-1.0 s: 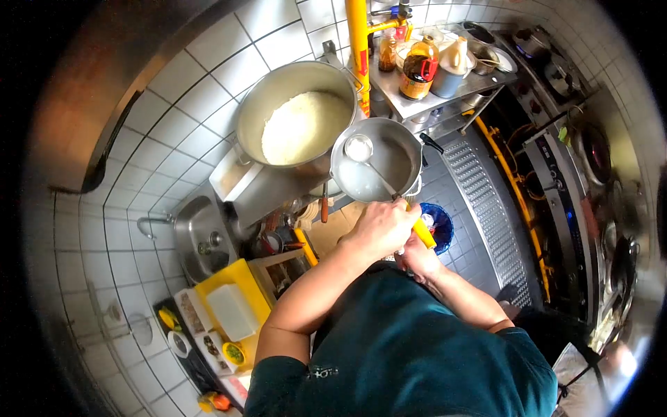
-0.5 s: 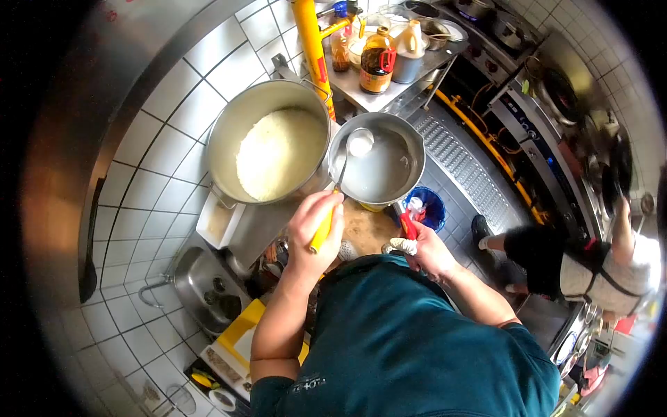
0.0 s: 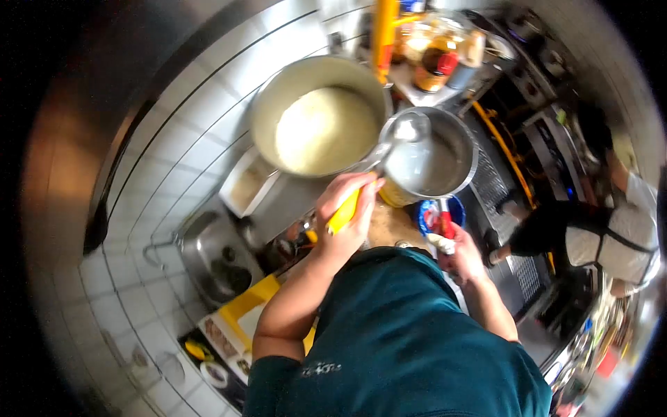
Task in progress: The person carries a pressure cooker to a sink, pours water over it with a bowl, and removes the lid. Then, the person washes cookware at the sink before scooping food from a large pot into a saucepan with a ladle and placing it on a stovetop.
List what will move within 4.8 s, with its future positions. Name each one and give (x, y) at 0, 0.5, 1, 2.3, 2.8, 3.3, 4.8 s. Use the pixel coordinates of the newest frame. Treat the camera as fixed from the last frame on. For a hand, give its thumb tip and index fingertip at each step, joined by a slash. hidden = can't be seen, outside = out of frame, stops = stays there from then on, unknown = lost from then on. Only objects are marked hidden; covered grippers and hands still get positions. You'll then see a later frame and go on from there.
metal saucepan with red handle: (429, 153) (409, 141) (417, 125) (401, 83) (418, 85) (447, 91) (430, 114)
metal ladle with yellow handle: (370, 170) (193, 248) (261, 172) (342, 141) (300, 122) (308, 118) (310, 109)
left hand: (365, 189)/(369, 180) (186, 285)/(190, 273) (261, 194)/(259, 180) (339, 171)/(340, 151) (310, 138)/(308, 126) (292, 119)/(296, 120) (313, 107)/(313, 103)
right hand: (431, 236)/(435, 232) (425, 225)/(429, 221) (433, 209)/(439, 209) (417, 163)/(421, 165) (430, 172)/(433, 173) (451, 176)/(452, 177) (428, 207)/(438, 205)

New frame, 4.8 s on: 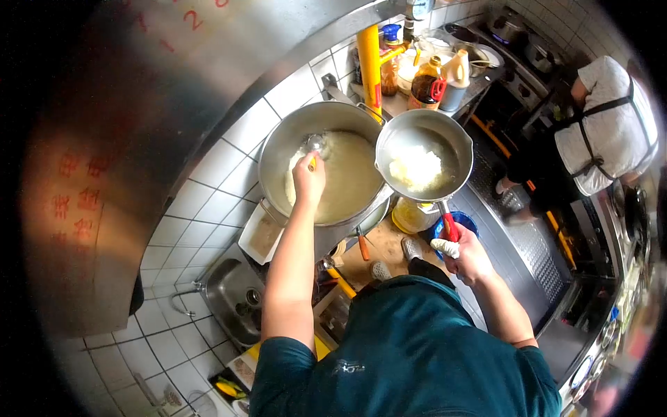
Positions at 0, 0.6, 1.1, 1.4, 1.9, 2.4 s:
metal saucepan with red handle: (423, 155) (445, 155) (374, 332) outside outside outside
metal ladle with yellow handle: (314, 158) (293, 168) (387, 336) outside outside outside
left hand: (317, 157)/(315, 152) (268, 190)/(273, 184) (436, 343)/(423, 340) outside outside outside
right hand: (432, 242)/(442, 238) (457, 235)/(462, 231) (443, 306)/(437, 294) (428, 412)/(421, 407) outside outside

